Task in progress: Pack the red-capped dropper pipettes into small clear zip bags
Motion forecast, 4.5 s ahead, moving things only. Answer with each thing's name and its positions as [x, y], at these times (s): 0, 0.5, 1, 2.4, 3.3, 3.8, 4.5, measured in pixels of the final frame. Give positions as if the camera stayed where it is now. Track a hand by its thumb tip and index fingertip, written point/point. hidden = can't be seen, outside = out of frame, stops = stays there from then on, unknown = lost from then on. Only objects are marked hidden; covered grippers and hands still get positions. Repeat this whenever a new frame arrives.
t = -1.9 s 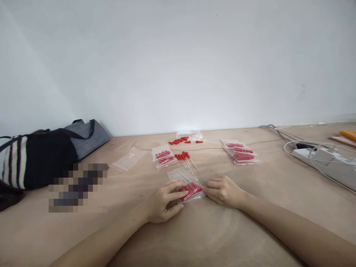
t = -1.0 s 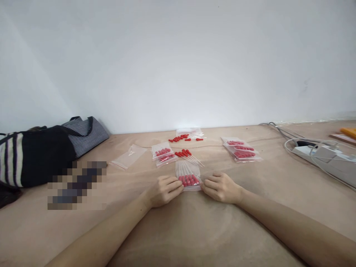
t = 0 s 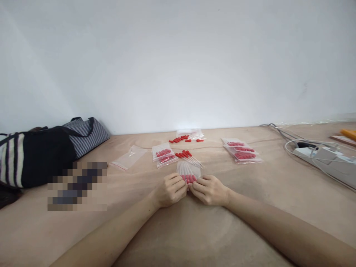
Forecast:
clear zip bag of red-capped pipettes: [189, 174] [189, 175] [189, 175] [171, 195] [148, 157] stops
small clear zip bag: [129, 157] [129, 157] [129, 157] [129, 157] [132, 154] [143, 165] [171, 193]
left hand: [188, 188]/[186, 192] [184, 189]/[182, 193] [175, 186]/[177, 190] [171, 187]/[170, 178] [131, 157]/[129, 155] unknown
right hand: [193, 191]/[195, 193] [196, 190]/[198, 192] [201, 187]/[201, 189] [189, 167]/[184, 162] [190, 169]/[185, 163] [190, 170]/[185, 162] [202, 194]/[196, 190]

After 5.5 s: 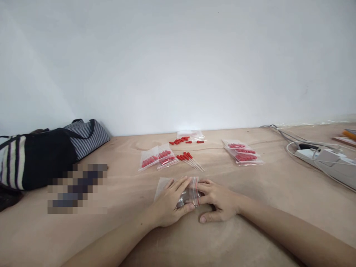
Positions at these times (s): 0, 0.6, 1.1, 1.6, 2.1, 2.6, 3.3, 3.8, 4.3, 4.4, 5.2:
red-capped dropper pipette: [195, 162] [195, 162] [190, 157] [206, 163] [203, 182] [192, 195] [184, 199] stops
red-capped dropper pipette: [192, 162] [192, 162] [192, 162] [192, 162] [192, 162] [192, 162] [192, 162] [192, 162] [195, 158] [200, 158] [197, 188]
left hand: [193, 207]/[192, 179] [192, 203]/[191, 176] [191, 203]/[191, 178] [192, 201]/[191, 177] [192, 200]/[191, 178] [186, 201]/[189, 183] [191, 201]/[195, 180] [186, 206]/[188, 185] [186, 206]/[189, 186] stops
right hand: [203, 227]/[188, 209] [201, 182]/[195, 174] [188, 161]/[192, 158] [205, 160]/[205, 153] [206, 178]/[204, 175] [201, 192]/[201, 189] [193, 199]/[199, 189] [193, 160]/[197, 158] [192, 159]/[193, 156] [198, 158]/[199, 153] [204, 188]/[204, 184]

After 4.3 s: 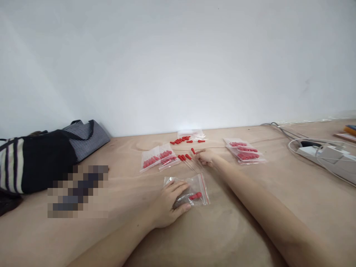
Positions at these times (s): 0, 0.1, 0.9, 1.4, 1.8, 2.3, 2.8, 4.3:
red-capped dropper pipette: [197, 158] [202, 157] [201, 188] [190, 196] stops
red-capped dropper pipette: [194, 162] [194, 162] [194, 162] [194, 162] [194, 162] [195, 161] [224, 174] [187, 190]
right hand: [193, 158]/[195, 155] [200, 157]/[201, 152] [207, 187]/[207, 183] [199, 195]/[205, 187] [203, 180]/[204, 176] [192, 158]/[193, 154] [225, 166]/[228, 157] [185, 163]/[190, 158]

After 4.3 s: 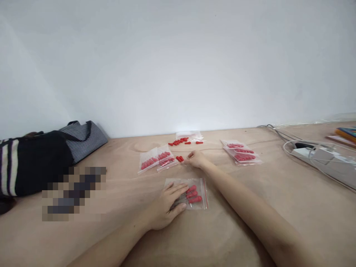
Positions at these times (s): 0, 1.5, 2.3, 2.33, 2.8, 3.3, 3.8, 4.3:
red-capped dropper pipette: [187, 163] [202, 197] [189, 199] [189, 198] hidden hidden hidden hidden
red-capped dropper pipette: [184, 164] [184, 164] [184, 164] [184, 164] [184, 164] [198, 169] [219, 177] [207, 196]
right hand: [183, 164]/[188, 160] [209, 197]/[209, 189] [199, 191]/[202, 186] [199, 191]/[202, 185] [193, 163]/[195, 162] unknown

